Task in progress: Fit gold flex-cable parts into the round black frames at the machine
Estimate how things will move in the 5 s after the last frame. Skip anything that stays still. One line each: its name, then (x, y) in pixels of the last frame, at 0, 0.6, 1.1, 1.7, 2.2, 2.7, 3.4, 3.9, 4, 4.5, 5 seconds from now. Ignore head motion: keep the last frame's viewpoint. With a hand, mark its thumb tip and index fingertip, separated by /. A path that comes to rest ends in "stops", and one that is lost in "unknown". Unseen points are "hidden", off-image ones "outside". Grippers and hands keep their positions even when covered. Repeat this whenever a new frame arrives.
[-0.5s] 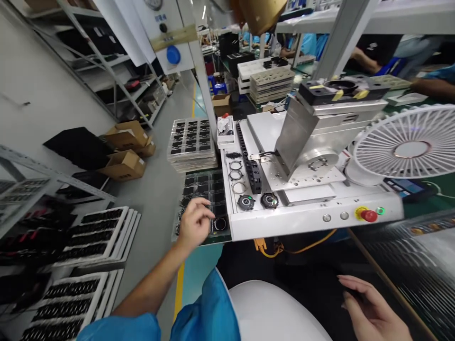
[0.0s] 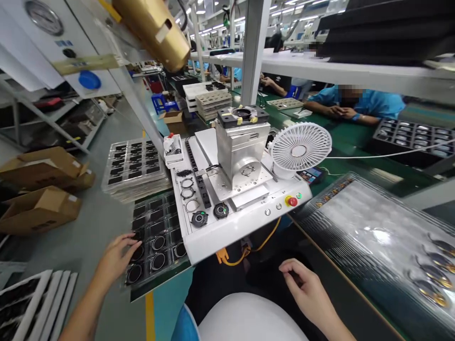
round black frame: (244, 113) (244, 113) (244, 113) (244, 113) (276, 126) (298, 218) (289, 216) (275, 271) (278, 269) (270, 269) (269, 278)
round black frame: (137, 237) (161, 231) (171, 227) (164, 215) (184, 160) (242, 111) (244, 110) hidden hidden hidden hidden
left hand: (142, 243)/(140, 247) (156, 225)/(162, 225) (168, 226)/(172, 227) (153, 214)/(164, 219) (190, 166)/(188, 171) (256, 140)/(249, 120) (241, 231)/(244, 216) (273, 287)/(272, 255) (279, 287)/(274, 255) (273, 278)/(269, 257) (275, 294)/(269, 267)
right hand: (285, 270)/(281, 274) (280, 267)/(277, 270) (279, 253)/(276, 258) (238, 119)/(242, 117) (276, 132)/(280, 124) (303, 221)/(299, 214) (287, 218)/(293, 195) (268, 293)/(273, 257) (275, 297)/(278, 256) outside (423, 230)/(435, 244)

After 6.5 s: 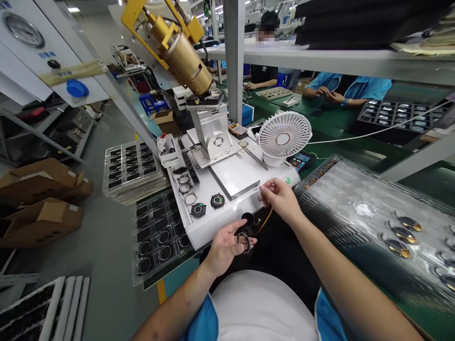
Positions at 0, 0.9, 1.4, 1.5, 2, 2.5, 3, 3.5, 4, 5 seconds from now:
round black frame: (243, 242) (266, 258) (262, 260) (263, 260) (254, 242) (253, 247) (254, 248) (256, 247) (241, 231) (247, 235)
round part with gold flex cable: (264, 196) (270, 221) (269, 226) (272, 226) (263, 241) (257, 245) (258, 246) (259, 245) (244, 231) (248, 234)
left hand: (244, 249)/(246, 221) (275, 283)/(267, 234) (262, 270)/(271, 240) (267, 278)/(273, 241) (258, 258)/(251, 231) (256, 265)/(247, 236) (257, 264)/(247, 235) (261, 266)/(252, 237) (242, 240)/(238, 222) (252, 246)/(244, 220)
right hand: (256, 186)/(265, 190) (271, 219)/(264, 216) (265, 229)/(265, 229) (268, 226)/(269, 231) (256, 244)/(266, 245) (253, 247)/(264, 243) (250, 245)/(263, 242) (252, 245)/(264, 248) (246, 205)/(254, 205) (247, 236)/(254, 241)

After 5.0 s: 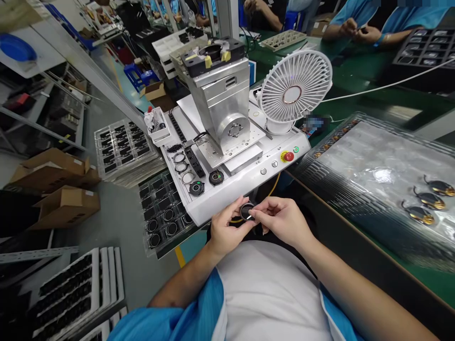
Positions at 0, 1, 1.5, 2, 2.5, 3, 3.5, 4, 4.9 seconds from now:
round black frame: (247, 211) (420, 212) hidden hidden hidden hidden hidden hidden hidden
round black frame: (213, 50) (213, 50) (213, 50) (213, 50) (213, 50) (207, 50) (246, 59) (294, 165) (284, 173)
round black frame: (168, 214) (168, 214) (168, 214) (165, 218) (166, 211) (151, 180) (191, 39) (204, 40) (209, 44)
round part with gold flex cable: (247, 211) (420, 212) hidden hidden hidden hidden hidden hidden hidden
left hand: (253, 221)/(243, 196) (267, 228)/(266, 209) (252, 230)/(256, 226) (171, 222)/(170, 219) (169, 216)/(164, 225) (151, 185)/(157, 202) (216, 41)/(194, 70) (203, 52)/(201, 72) (227, 101)/(214, 60)
right hand: (246, 213)/(253, 216) (433, 223)/(429, 228) unknown

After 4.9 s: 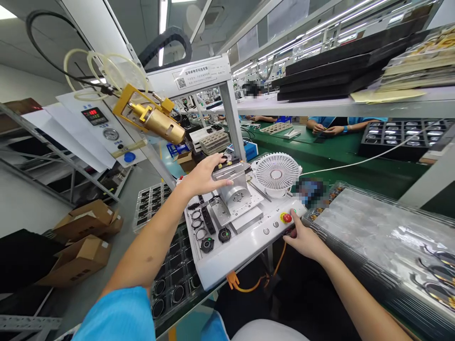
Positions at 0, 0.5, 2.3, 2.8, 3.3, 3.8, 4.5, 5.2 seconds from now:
round black frame: (291, 233) (290, 234) (281, 295) (278, 302) (257, 284) (262, 298) (271, 292) (270, 297)
round part with gold flex cable: (441, 264) (441, 264) (450, 248) (280, 266) (266, 238) (261, 259) (271, 259) (273, 268)
left hand: (233, 183)/(226, 160) (222, 180)/(218, 165) (286, 311)/(282, 288) (278, 321)/(280, 272) (255, 285)/(263, 264) (271, 319)/(253, 265) (283, 316)/(268, 270) (278, 321)/(275, 280)
right hand: (286, 234)/(291, 211) (285, 236)/(291, 212) (425, 231)/(453, 244) (284, 268)/(275, 263) (263, 234)/(269, 239) (266, 247)/(269, 251) (267, 256)/(270, 260) (270, 263)/(278, 271)

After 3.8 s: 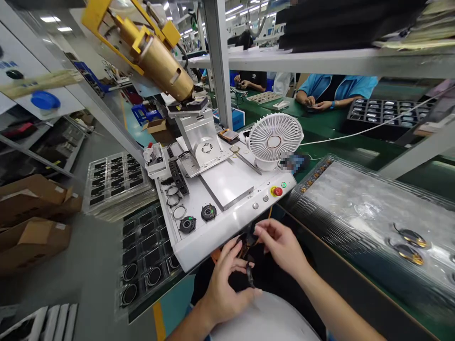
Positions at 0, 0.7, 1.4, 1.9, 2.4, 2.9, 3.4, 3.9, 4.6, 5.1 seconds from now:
round black frame: (250, 277) (260, 270) (259, 274) (248, 262) (249, 265) (245, 266) (234, 250) (234, 253) (243, 253) (244, 252)
round part with gold flex cable: (250, 237) (262, 236) (264, 245) (252, 261) (250, 264) (245, 266) (234, 250) (234, 253) (243, 253) (245, 252)
left hand: (258, 294)/(241, 244) (270, 290)/(257, 247) (265, 294)/(264, 256) (253, 285)/(243, 247) (253, 286)/(241, 250) (249, 286)/(240, 252) (235, 260)/(230, 237) (244, 266)/(229, 232) (248, 264)/(240, 236) (250, 262)/(241, 235)
right hand: (256, 224)/(257, 227) (258, 234)/(259, 236) (262, 242)/(267, 247) (248, 262)/(261, 260) (248, 265)/(261, 260) (239, 265)/(250, 262) (229, 246)/(242, 242) (246, 208)/(256, 213) (241, 256)/(250, 261) (243, 256)/(253, 258)

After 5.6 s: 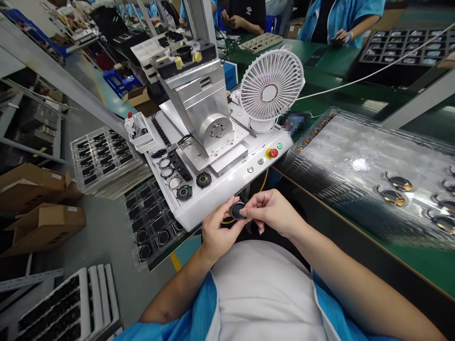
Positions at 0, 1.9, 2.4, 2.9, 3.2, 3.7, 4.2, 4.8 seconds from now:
round black frame: (184, 50) (184, 50) (184, 50) (184, 50) (183, 58) (221, 58) (274, 167) (271, 173)
round black frame: (141, 236) hidden (136, 243) (140, 217) (115, 203) (152, 24) (172, 31) (172, 31)
left hand: (244, 219)/(234, 197) (140, 226)/(144, 224) (142, 246)/(142, 253) (154, 224)/(152, 226) (141, 215)/(143, 213) (189, 45)/(183, 62) (210, 93)/(192, 60) (242, 214)/(244, 210)

